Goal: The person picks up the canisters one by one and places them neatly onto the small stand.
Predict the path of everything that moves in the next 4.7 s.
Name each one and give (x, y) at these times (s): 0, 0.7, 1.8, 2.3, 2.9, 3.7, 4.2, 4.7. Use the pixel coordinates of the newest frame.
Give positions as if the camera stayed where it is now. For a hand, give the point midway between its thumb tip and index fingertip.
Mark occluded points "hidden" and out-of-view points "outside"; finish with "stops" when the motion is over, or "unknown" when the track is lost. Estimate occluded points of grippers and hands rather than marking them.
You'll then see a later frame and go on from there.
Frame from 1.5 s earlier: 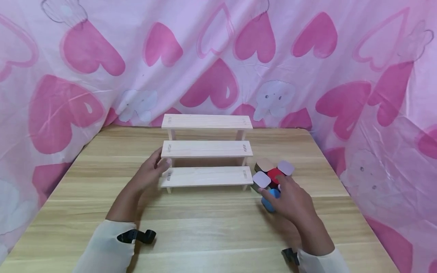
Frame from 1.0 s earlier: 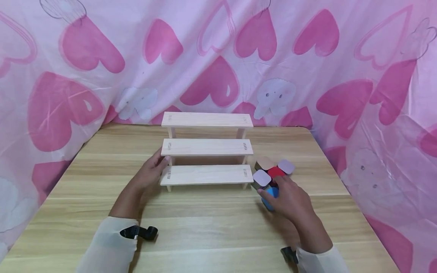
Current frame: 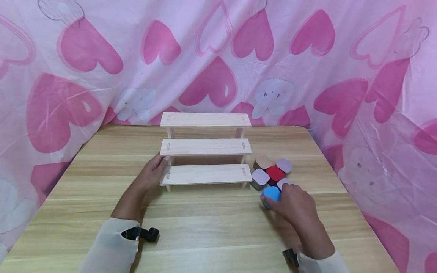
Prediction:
blue square canister: (270, 196) (271, 197) (267, 182) (261, 171) (254, 159) (229, 137) (209, 121) (199, 116)
right hand: (276, 199) (276, 203) (269, 184) (262, 170) (255, 158) (230, 135) (210, 117) (199, 112)

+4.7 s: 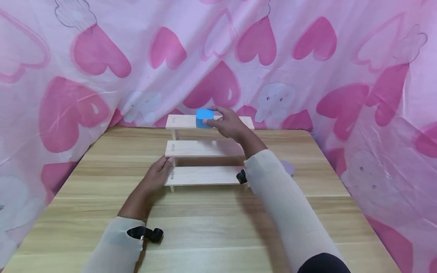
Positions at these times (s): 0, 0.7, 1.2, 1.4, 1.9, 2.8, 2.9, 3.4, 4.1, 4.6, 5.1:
blue square canister: (204, 118) (194, 117) stops
right hand: (204, 114) (194, 113) (192, 111) (192, 111) (198, 114) (222, 120) (224, 121) (239, 130) (264, 140) (272, 148) (275, 155)

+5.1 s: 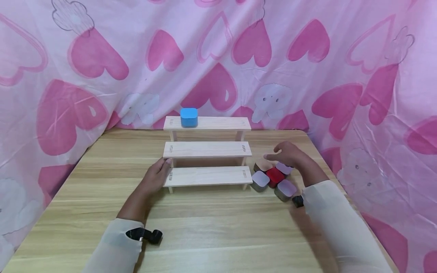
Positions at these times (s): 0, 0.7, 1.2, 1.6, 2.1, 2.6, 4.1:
brown square canister: (263, 165) (263, 165) (261, 166) (261, 165) (261, 165) (262, 164) (262, 142)
right hand: (272, 155) (265, 165) (263, 169) (264, 169) (266, 169) (268, 170) (266, 139)

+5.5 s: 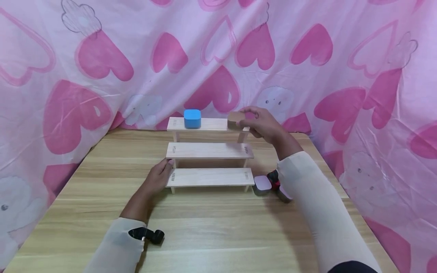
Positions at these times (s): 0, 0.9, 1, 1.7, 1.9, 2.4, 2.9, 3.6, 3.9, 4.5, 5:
brown square canister: (236, 121) (225, 120) stops
right hand: (238, 119) (226, 115) (226, 114) (226, 115) (227, 115) (229, 114) (235, 118) (253, 125) (259, 136) (271, 156) (289, 165)

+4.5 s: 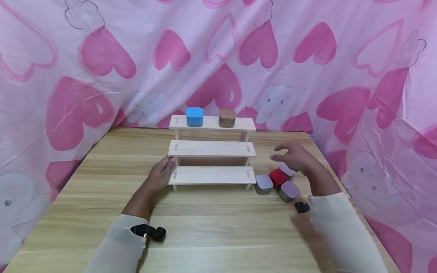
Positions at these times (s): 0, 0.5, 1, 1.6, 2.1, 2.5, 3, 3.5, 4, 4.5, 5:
silver square canister: (287, 171) (287, 171) (287, 171) (287, 171) (287, 171) (286, 170) (289, 166) (291, 159) (289, 152) (282, 148) (272, 146)
right hand: (274, 155) (292, 165) (297, 172) (296, 173) (295, 175) (293, 173) (294, 168) (296, 159) (292, 152) (285, 146) (275, 144)

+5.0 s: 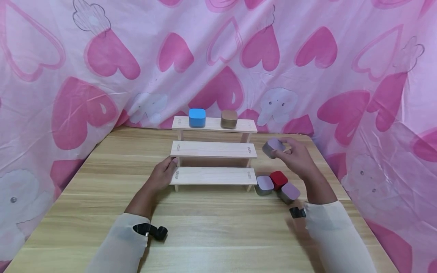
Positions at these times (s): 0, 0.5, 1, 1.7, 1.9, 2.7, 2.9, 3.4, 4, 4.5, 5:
silver square canister: (273, 148) (259, 147) (242, 147) (218, 143) (211, 142) (195, 144) stops
right hand: (276, 146) (262, 147) (243, 146) (217, 142) (210, 141) (193, 141) (192, 142) (192, 142) (196, 141) (212, 140) (234, 145)

